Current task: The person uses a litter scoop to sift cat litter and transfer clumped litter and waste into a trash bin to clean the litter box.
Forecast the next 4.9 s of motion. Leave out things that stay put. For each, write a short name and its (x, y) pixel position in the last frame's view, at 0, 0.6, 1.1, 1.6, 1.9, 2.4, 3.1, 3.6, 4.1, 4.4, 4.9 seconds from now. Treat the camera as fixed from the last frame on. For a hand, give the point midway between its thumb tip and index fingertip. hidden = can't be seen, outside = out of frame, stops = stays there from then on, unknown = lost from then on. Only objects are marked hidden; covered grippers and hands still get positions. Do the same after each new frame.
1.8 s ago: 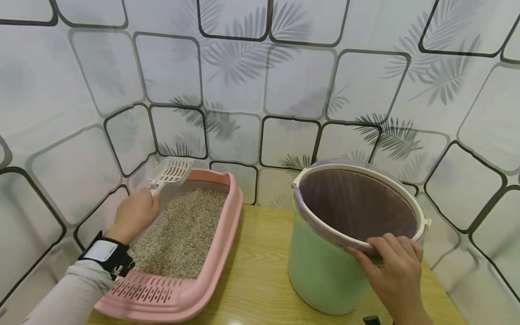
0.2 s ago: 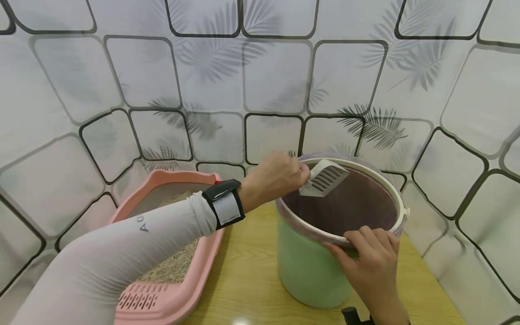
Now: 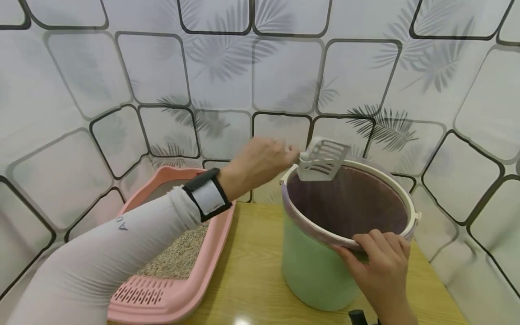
white slotted litter scoop: (321, 160) (167, 235) (146, 266) (196, 228) (205, 211) (201, 208) (197, 203) (188, 196) (184, 190) (181, 185) (176, 179)
left hand: (281, 153) (148, 237) (132, 253) (181, 227) (194, 215) (195, 224) (187, 217) (179, 215) (172, 212) (169, 208) (165, 205)

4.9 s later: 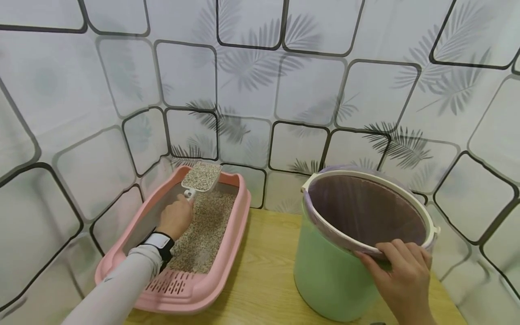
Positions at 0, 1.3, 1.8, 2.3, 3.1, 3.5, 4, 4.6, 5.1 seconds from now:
white slotted litter scoop: (200, 179) (195, 173) (197, 178) (197, 177) (187, 179) stops
left hand: (188, 203) (183, 198) (184, 204) (184, 201) (171, 200) (168, 199) (167, 196) (169, 196) (174, 199)

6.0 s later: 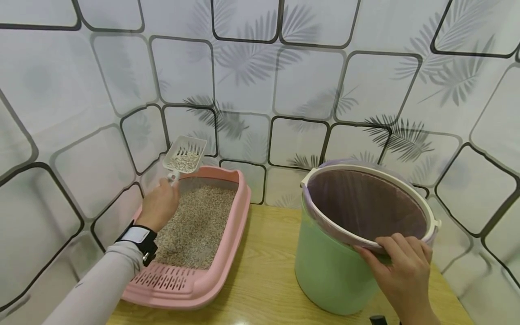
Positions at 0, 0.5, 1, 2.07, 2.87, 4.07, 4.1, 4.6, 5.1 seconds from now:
white slotted litter scoop: (184, 158) (182, 163) (182, 163) (183, 165) (181, 165) (355, 213) (354, 212) (286, 146) (183, 206)
left hand: (172, 186) (167, 189) (169, 190) (173, 191) (168, 192) (332, 193) (332, 193) (250, 156) (165, 213)

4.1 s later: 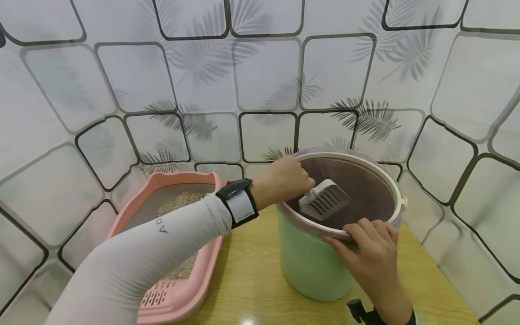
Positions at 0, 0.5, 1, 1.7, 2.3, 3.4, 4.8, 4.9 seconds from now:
white slotted litter scoop: (322, 199) (246, 140) (152, 216) (174, 200) (188, 190) (161, 173) (151, 180) (153, 176)
left hand: (298, 183) (209, 155) (132, 226) unknown

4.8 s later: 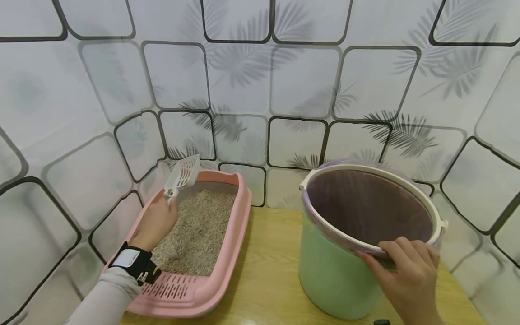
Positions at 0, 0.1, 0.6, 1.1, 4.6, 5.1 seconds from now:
white slotted litter scoop: (182, 175) (184, 172) (272, 137) (355, 176) (219, 224) (219, 224)
pink litter box: (182, 240) (182, 240) (182, 240) (182, 240) hidden (207, 238)
left hand: (173, 202) (176, 198) (245, 164) (314, 171) unknown

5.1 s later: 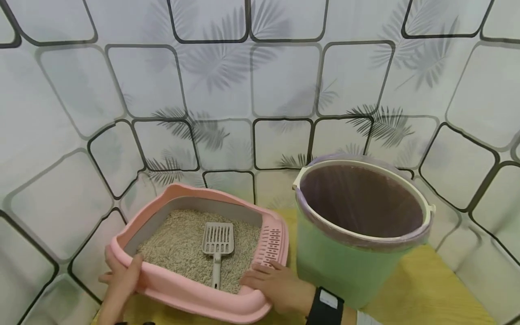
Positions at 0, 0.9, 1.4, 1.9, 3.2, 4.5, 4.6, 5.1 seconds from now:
white slotted litter scoop: (218, 245) (218, 245) (218, 245) (202, 234) (229, 243) (230, 223) stops
left hand: (124, 249) (126, 254) (132, 259) (136, 262) (132, 252) stops
right hand: (250, 298) (221, 291) (230, 265) (231, 255) (253, 243) (249, 232) stops

